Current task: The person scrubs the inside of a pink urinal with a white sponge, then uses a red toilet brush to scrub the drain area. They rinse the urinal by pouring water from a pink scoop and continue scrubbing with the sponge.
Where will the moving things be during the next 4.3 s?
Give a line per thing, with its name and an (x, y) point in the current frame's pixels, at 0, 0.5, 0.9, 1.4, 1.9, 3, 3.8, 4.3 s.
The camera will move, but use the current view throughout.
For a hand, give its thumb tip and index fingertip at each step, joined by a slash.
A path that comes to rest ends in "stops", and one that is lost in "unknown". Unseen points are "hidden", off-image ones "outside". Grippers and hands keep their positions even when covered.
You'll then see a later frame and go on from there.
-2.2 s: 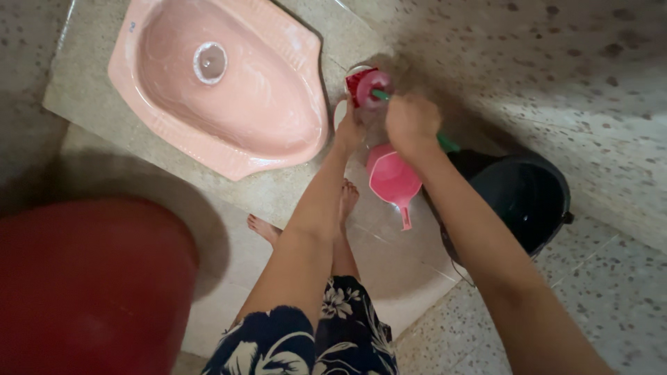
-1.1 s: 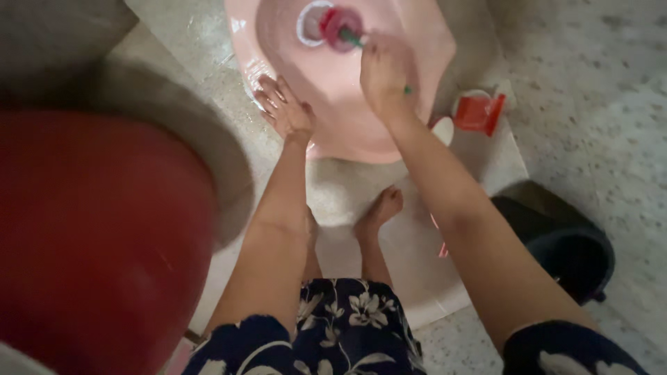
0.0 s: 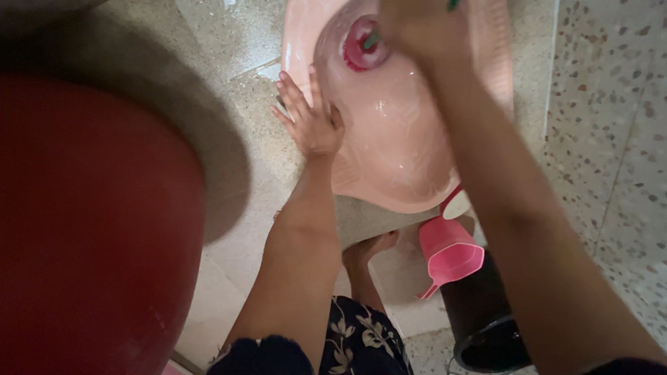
red toilet brush with green handle: (370, 42) (359, 42) (377, 46) (385, 14) (375, 47) (394, 36) (383, 35) (402, 33)
right hand: (398, 19)/(402, 21) (366, 37)/(372, 38) (416, 40)/(422, 43) (361, 48)/(369, 49) (352, 41)/(361, 41) (426, 31)/(436, 29) (397, 33)/(408, 29) (420, 32)/(432, 28)

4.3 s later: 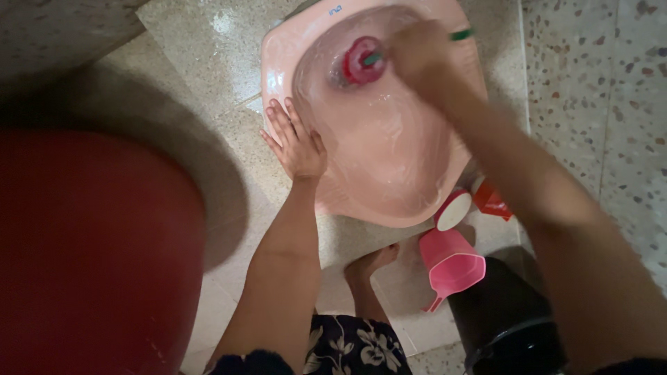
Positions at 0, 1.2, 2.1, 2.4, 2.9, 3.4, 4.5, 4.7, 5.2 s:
red toilet brush with green handle: (372, 58) (357, 60) (375, 63) (340, 69) (350, 62) (365, 62) (371, 41) (370, 39) (365, 29)
left hand: (315, 132)/(284, 101) (313, 129)/(282, 100) (313, 125)/(285, 99) (310, 124)/(282, 97) (311, 122)/(284, 95) (310, 123)/(283, 96) (310, 117)/(282, 89) stops
right hand: (388, 56)/(399, 51) (375, 59)/(375, 52) (396, 61)/(407, 62) (351, 65)/(363, 61) (380, 83)/(393, 76) (392, 71)/(402, 69) (382, 42)/(395, 35) (350, 53)/(361, 47) (369, 46)/(371, 44)

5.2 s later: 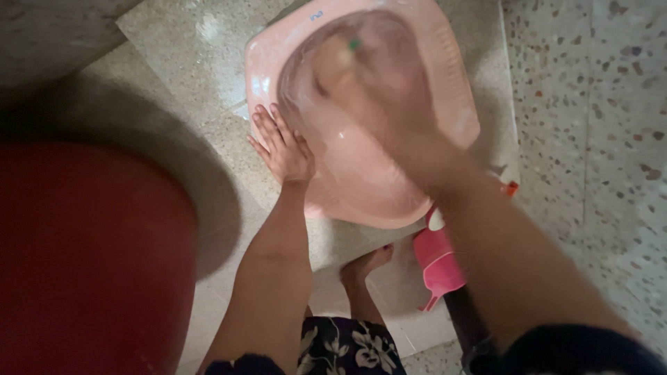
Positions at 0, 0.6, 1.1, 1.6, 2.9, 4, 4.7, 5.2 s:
red toilet brush with green handle: (353, 46) (331, 72) (327, 82) (332, 79) (327, 64) (342, 155) (322, 178) (384, 206)
pink water scoop: (439, 265) (439, 265) (439, 265) (439, 265) (439, 265) (439, 265) (435, 284) (476, 320)
left hand: (298, 133)/(271, 108) (305, 131)/(275, 105) (307, 133)/(274, 107) (311, 134)/(275, 106) (309, 136)/(282, 109) (343, 170)/(329, 161) (326, 190)/(326, 188) (386, 227)/(378, 224)
right hand: (358, 62)/(360, 60) (339, 77)/(339, 71) (327, 74)/(326, 67) (313, 90)/(312, 81) (335, 71)/(333, 64) (339, 196)/(342, 193) (406, 281)/(406, 283) (412, 299)/(407, 295)

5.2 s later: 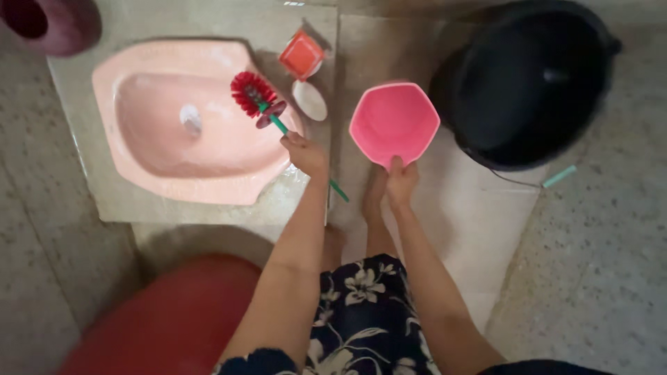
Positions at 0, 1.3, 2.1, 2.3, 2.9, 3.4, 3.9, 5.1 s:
red toilet brush with green handle: (276, 122) (421, 55) (252, 96) (216, 100) (197, 105) (202, 102) (208, 114) (381, 85)
pink water scoop: (394, 125) (571, 39) (298, 103) (160, 117) (22, 109) (35, 59) (154, 31) (510, 42)
left hand: (295, 134)/(299, 136) (428, 79)/(421, 84) (270, 104)/(277, 106) (236, 112)/(245, 113) (211, 108)/(220, 108) (214, 108)/(218, 101) (215, 115)/(226, 115) (389, 105)/(381, 100)
right hand: (398, 157)/(398, 157) (533, 88)/(522, 80) (365, 143)/(378, 122) (296, 152)/(314, 134) (208, 136)/(215, 116) (190, 103)/(179, 79) (240, 99)/(241, 80) (459, 95)/(478, 81)

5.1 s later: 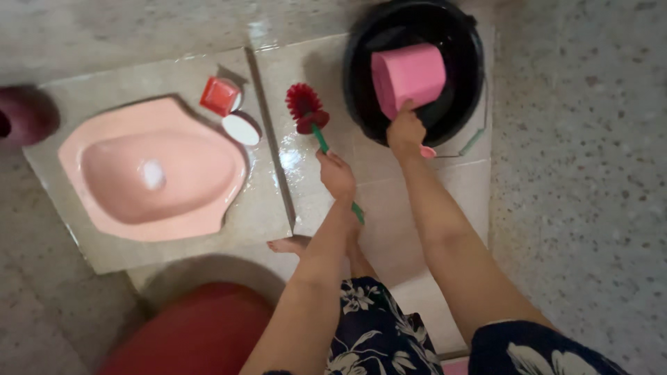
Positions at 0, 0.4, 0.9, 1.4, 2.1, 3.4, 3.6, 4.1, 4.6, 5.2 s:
red toilet brush with green handle: (319, 136) (332, 117) (332, 112) (330, 114) (216, 170) (103, 176) (104, 201) (155, 218) (202, 219) (136, 197)
pink water scoop: (409, 79) (416, 78) (398, 87) (404, 88) (207, 184) outside outside (75, 272) (127, 188) (129, 178)
left hand: (330, 152)/(324, 148) (342, 140)/(333, 133) (341, 135)/(332, 127) (334, 135)/(330, 133) (231, 175)/(234, 173) (117, 171)/(127, 167) (114, 194)/(120, 186) (183, 220)/(188, 213) (209, 230)/(219, 221) (148, 205)/(156, 193)
right hand: (398, 120)/(410, 104) (404, 119)/(414, 106) (401, 109)/(416, 106) (405, 129)/(407, 132) (258, 202)/(272, 186) (85, 211)/(79, 199) (97, 238)/(87, 226) (167, 269)/(145, 259) (200, 218)/(183, 196) (181, 200)/(184, 190)

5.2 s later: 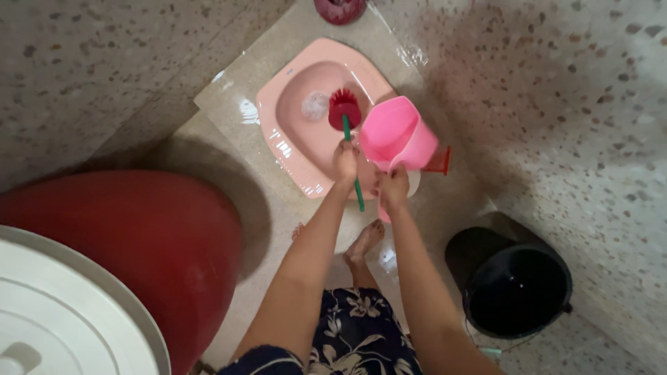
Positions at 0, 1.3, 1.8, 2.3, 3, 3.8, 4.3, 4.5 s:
red toilet brush with green handle: (346, 127) outside hidden hidden hidden hidden hidden hidden
pink water scoop: (397, 136) (388, 31) (403, 126) (443, 243) (448, 256) (461, 251) stops
white oval scrubbing sponge with pink edge: (413, 183) (413, 183) (413, 183) (413, 183) (413, 183) (422, 220) (405, 157) hidden
left hand: (347, 141)/(355, 139) outside (362, 119)/(358, 106) (389, 223)/(385, 204) (401, 250)/(401, 231) (386, 235)/(391, 222) (335, 192)/(324, 178) (333, 190)/(316, 177)
right hand: (379, 172)/(387, 170) (364, 78)/(367, 77) (393, 157)/(388, 165) (431, 268)/(419, 271) (432, 268)/(428, 268) (408, 225)/(428, 213) (393, 157)/(408, 149) (383, 131)/(396, 129)

